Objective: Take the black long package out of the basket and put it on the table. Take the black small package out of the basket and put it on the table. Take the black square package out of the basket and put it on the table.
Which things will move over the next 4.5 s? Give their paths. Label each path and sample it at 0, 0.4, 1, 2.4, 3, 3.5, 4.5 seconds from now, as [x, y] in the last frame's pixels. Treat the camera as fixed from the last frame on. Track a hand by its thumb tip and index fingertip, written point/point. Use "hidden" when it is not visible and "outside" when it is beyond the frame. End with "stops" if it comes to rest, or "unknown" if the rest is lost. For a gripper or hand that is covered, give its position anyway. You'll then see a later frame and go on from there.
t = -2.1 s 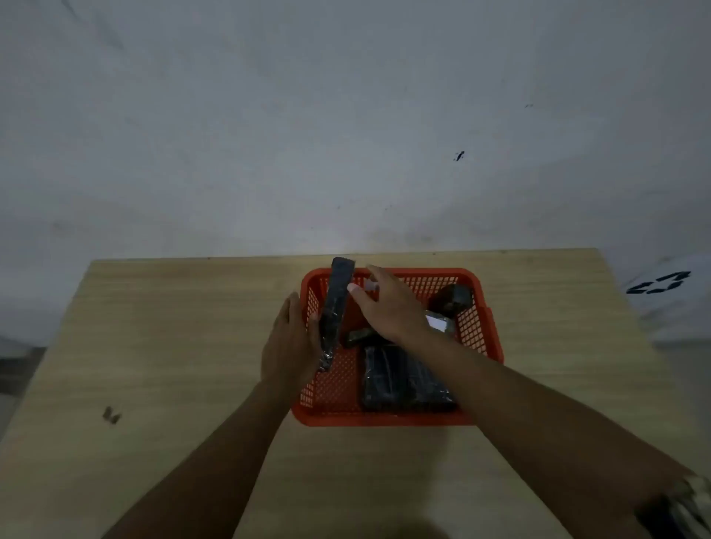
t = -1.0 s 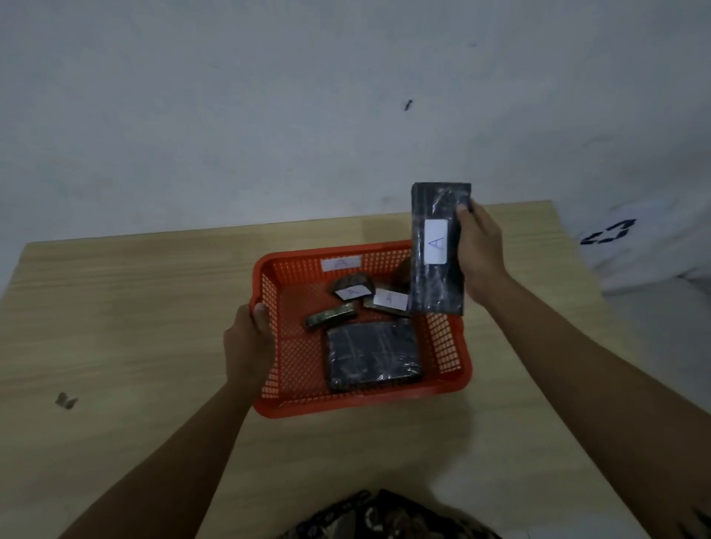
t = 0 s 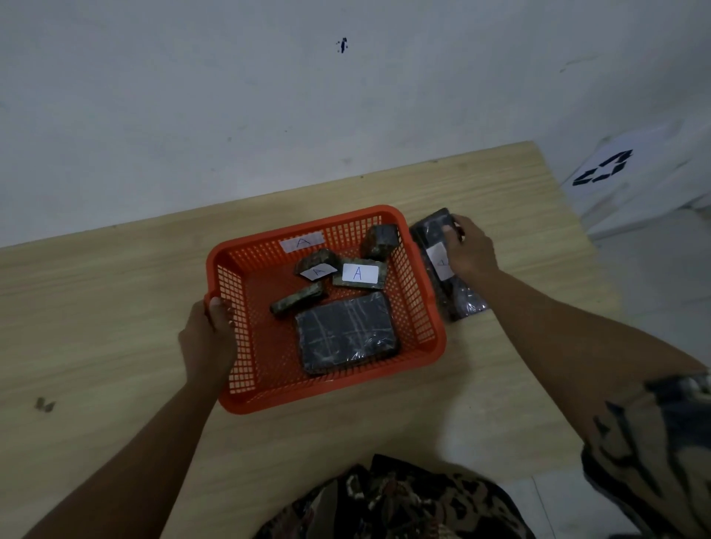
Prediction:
small black boxy package: [380, 241] [380, 241] [373, 245] [405, 205] stops
black square package: [347, 332] [347, 332] [347, 332] [347, 332] [343, 344] [332, 150] [326, 197]
left hand: [214, 296]/[219, 306] [216, 297]/[223, 307] [260, 263]/[242, 241] [312, 226]/[306, 233] [310, 230]/[307, 238] [307, 232]/[294, 251] [304, 228]/[295, 243]
right hand: [449, 226]/[448, 220] [428, 217]/[432, 206] [370, 248]/[374, 225] [346, 293]/[341, 280] [340, 321]/[347, 316] [351, 153]/[363, 145] [331, 218]/[328, 196]

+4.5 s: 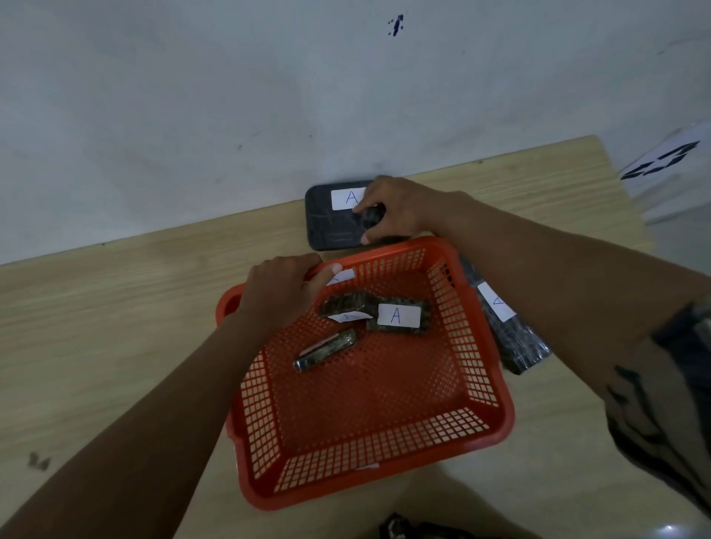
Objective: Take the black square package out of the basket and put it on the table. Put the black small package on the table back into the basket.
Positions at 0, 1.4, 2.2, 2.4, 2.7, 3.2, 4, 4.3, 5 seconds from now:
small dark labeled package: [348, 307] [287, 317] [292, 314] stops
small greenish wrapped package: [325, 350] [325, 350] [319, 376] [307, 381] [291, 353] stops
small greenish wrapped package: [398, 316] [398, 316] [398, 316] [398, 316] [398, 316] [398, 316] [367, 330] [341, 308] [347, 304]
left hand: [335, 261]/[320, 272] [221, 305]/[239, 332] [217, 303]/[238, 326] [217, 303]/[237, 326] [218, 303]/[237, 326] [218, 304]/[236, 328] [219, 304]/[238, 328] [219, 305]/[236, 327] [305, 286]/[295, 264]
right hand: [362, 241]/[356, 210] [285, 311]/[297, 302] [329, 373]/[333, 329] [317, 376]/[311, 355] [305, 350]/[309, 338] [326, 327]/[324, 312] [369, 338]/[373, 318] [350, 314]/[349, 294] [428, 211]/[426, 195]

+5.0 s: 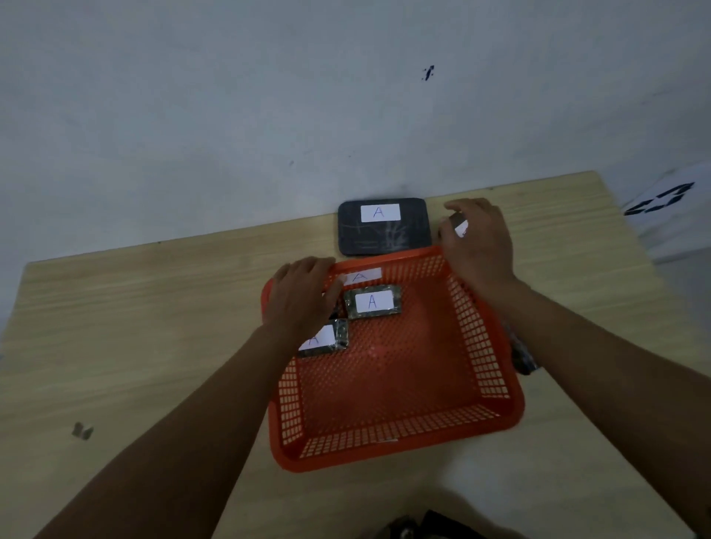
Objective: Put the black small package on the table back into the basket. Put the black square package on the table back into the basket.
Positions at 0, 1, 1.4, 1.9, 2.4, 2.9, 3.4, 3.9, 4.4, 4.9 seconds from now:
small black boxy package: [458, 227] [445, 179] [391, 337] [383, 335] [371, 328] stops
black square package: [383, 227] [383, 227] [383, 227] [383, 227] [383, 227] [380, 226] [377, 224] [393, 248] [355, 388] [346, 392]
left hand: [340, 279]/[330, 261] [356, 264]/[337, 273] [353, 263]/[338, 273] [352, 264]/[342, 271] [347, 264]/[344, 270] [327, 267]/[308, 283] [327, 269]/[305, 287] [325, 273]/[304, 285] stops
right hand: [449, 218]/[447, 206] [430, 190]/[457, 160] [383, 322]/[400, 313] [377, 345]/[390, 306] [380, 343]/[371, 311] [386, 208]/[394, 204] [369, 227]/[415, 210] [399, 252]/[433, 223] [355, 380]/[378, 339] [351, 384]/[376, 363]

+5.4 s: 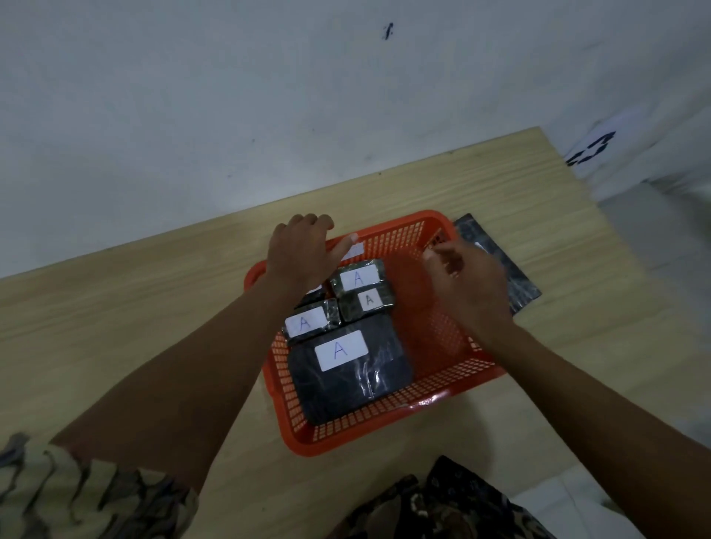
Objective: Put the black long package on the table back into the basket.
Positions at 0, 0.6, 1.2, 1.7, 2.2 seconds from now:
long black package: [500, 264] [484, 263] [508, 190] [433, 292] [421, 291]
left hand: [353, 236]/[327, 226] [390, 233]/[359, 241] [387, 231]/[361, 242] stops
right hand: [429, 251]/[432, 252] [483, 267]/[497, 260] [502, 204]/[536, 168] [439, 286]/[447, 264] [432, 294]/[439, 266]

